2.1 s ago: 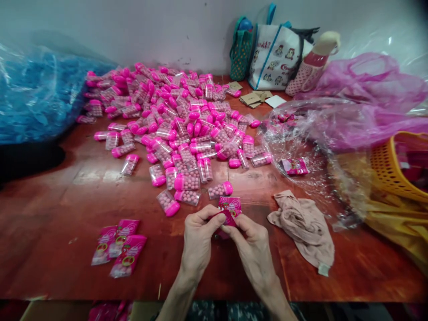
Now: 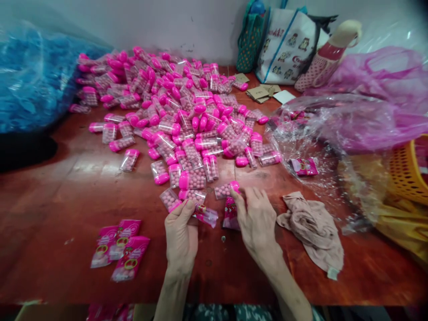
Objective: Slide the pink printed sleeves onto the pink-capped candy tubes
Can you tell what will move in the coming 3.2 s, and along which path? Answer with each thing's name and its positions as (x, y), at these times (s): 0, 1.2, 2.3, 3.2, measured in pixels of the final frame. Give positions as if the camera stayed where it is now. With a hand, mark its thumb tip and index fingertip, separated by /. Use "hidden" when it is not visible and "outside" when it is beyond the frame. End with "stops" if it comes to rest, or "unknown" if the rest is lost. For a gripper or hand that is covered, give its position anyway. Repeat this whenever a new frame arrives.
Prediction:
pink printed sleeve: (206, 215) (174, 207) (188, 197) (201, 188)
pink-capped candy tube: (227, 190) (190, 208) (206, 223) (212, 215)
left hand: (195, 200)/(196, 203) (159, 197)/(160, 196) (189, 197)/(186, 187) (201, 194)/(213, 198)
right hand: (234, 195)/(236, 199) (192, 213)/(188, 198) (205, 221)/(203, 214) (212, 218)/(206, 209)

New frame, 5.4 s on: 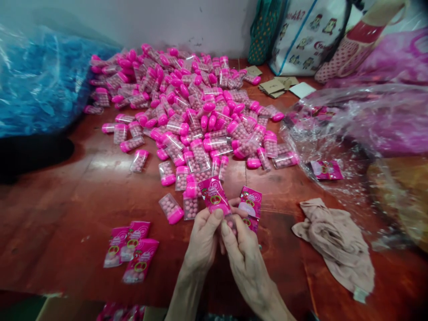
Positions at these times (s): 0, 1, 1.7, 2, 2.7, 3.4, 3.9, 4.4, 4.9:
pink printed sleeve: (215, 196) (247, 195) (267, 198) (261, 204) (265, 197) (270, 198) (268, 205) (262, 199) (262, 190)
pink-capped candy tube: (227, 220) (236, 225) (241, 219) (236, 220) (244, 216) (246, 212) (250, 218) (242, 215) (259, 227)
left hand: (224, 207)/(234, 206) (238, 223)/(241, 216) (246, 227)/(249, 221) (237, 221)/(240, 214) (245, 218)/(250, 221) (248, 217)/(251, 218) (252, 224)/(253, 215) (248, 216)/(250, 213) (265, 226)/(260, 225)
right hand: (226, 227)/(219, 218) (239, 209)/(239, 220) (251, 203)/(248, 207) (239, 209)/(239, 215) (241, 207)/(234, 209) (249, 210)/(243, 204) (236, 212)/(232, 209) (246, 204)/(242, 201) (288, 200)/(258, 197)

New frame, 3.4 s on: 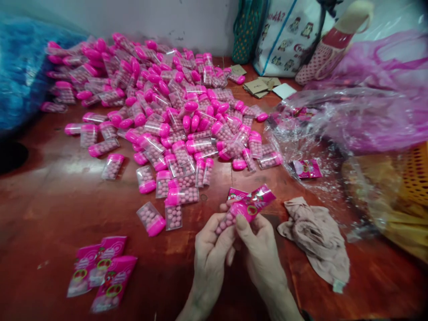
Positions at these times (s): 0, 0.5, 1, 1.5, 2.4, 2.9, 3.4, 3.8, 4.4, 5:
pink printed sleeve: (255, 202) (253, 210) (247, 204) (246, 196) (229, 202) (228, 199) (219, 198) (218, 196) (214, 192) (218, 194)
pink-capped candy tube: (231, 219) (235, 225) (227, 222) (244, 236) (226, 239) (226, 231) (219, 229) (216, 225) (213, 221) (218, 223)
left hand: (233, 224)/(236, 224) (237, 232)/(239, 221) (233, 223)/(235, 219) (250, 235)/(245, 233) (237, 240)/(224, 233) (236, 232)/(225, 229) (226, 228)/(216, 225) (223, 223)/(214, 221) (218, 217)/(211, 218) (223, 223)/(216, 223)
right hand: (234, 217)/(227, 211) (221, 220)/(216, 217) (231, 210)/(227, 207) (273, 205)/(243, 202) (251, 235)/(237, 220) (244, 225)/(236, 221) (236, 226)/(224, 228) (235, 222)/(223, 219) (235, 222)/(227, 211) (236, 213)/(228, 219)

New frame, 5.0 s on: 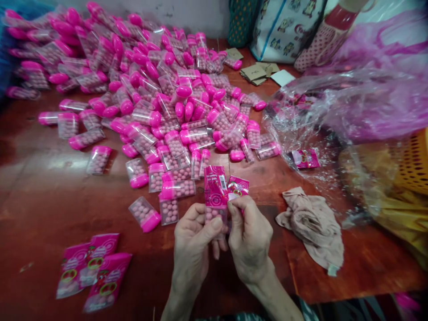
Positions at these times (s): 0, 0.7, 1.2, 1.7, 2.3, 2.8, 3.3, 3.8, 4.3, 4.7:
pink printed sleeve: (215, 186) (214, 186) (215, 186) (237, 193) (231, 201) (230, 201) (230, 195) (229, 193) (225, 193) (216, 198)
pink-capped candy tube: (216, 217) (214, 218) (215, 216) (230, 225) (236, 237) (232, 231) (229, 222) (228, 218) (228, 223) (225, 232)
left hand: (221, 216)/(214, 216) (219, 215)/(211, 217) (217, 212)/(212, 215) (225, 218)/(231, 219) (227, 236)/(240, 234) (226, 231)/(241, 225) (230, 227)/(239, 218) (223, 223)/(234, 223) (222, 224)/(226, 238) (205, 226)/(211, 235)
right hand: (235, 206)/(227, 212) (228, 213)/(222, 205) (238, 211)/(230, 214) (225, 226)/(223, 208) (233, 245)/(223, 225) (229, 245)/(227, 224) (229, 223)/(227, 215) (230, 221)/(229, 215) (222, 223)/(224, 215) (221, 245)/(217, 212)

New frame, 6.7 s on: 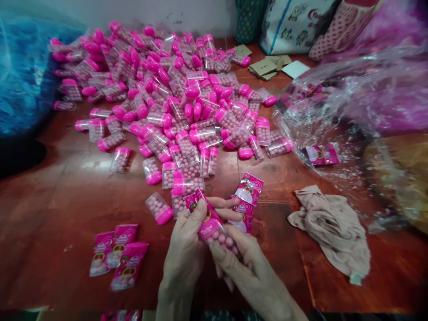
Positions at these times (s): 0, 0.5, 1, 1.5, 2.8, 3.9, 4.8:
pink printed sleeve: (203, 212) (194, 230) (199, 206) (197, 208) (199, 232) (174, 212) (186, 197)
pink-capped candy tube: (227, 240) (217, 254) (224, 237) (218, 233) (219, 260) (210, 232) (204, 221)
left hand: (209, 200)/(221, 203) (202, 216)/(216, 225) (212, 214)/(232, 211) (170, 196)/(212, 193) (145, 172)/(205, 172) (151, 219)/(156, 200) (197, 216)/(204, 204)

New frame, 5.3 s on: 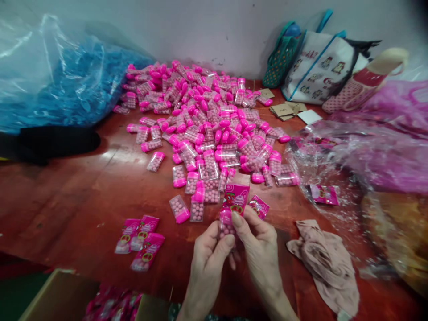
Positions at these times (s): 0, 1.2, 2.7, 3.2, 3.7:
pink printed sleeve: (235, 201) (253, 193) (236, 201) (232, 206) (230, 206)
pink-capped candy tube: (227, 227) (245, 227) (236, 229) (235, 235) (231, 234)
left hand: (234, 234)/(238, 234) (233, 234)/(237, 233) (225, 220)/(226, 234) (224, 228)/(229, 241) (223, 227)/(227, 242)
right hand: (233, 220)/(231, 227) (249, 217)/(238, 219) (239, 220)/(227, 230) (241, 222)/(230, 241) (238, 223)/(230, 236)

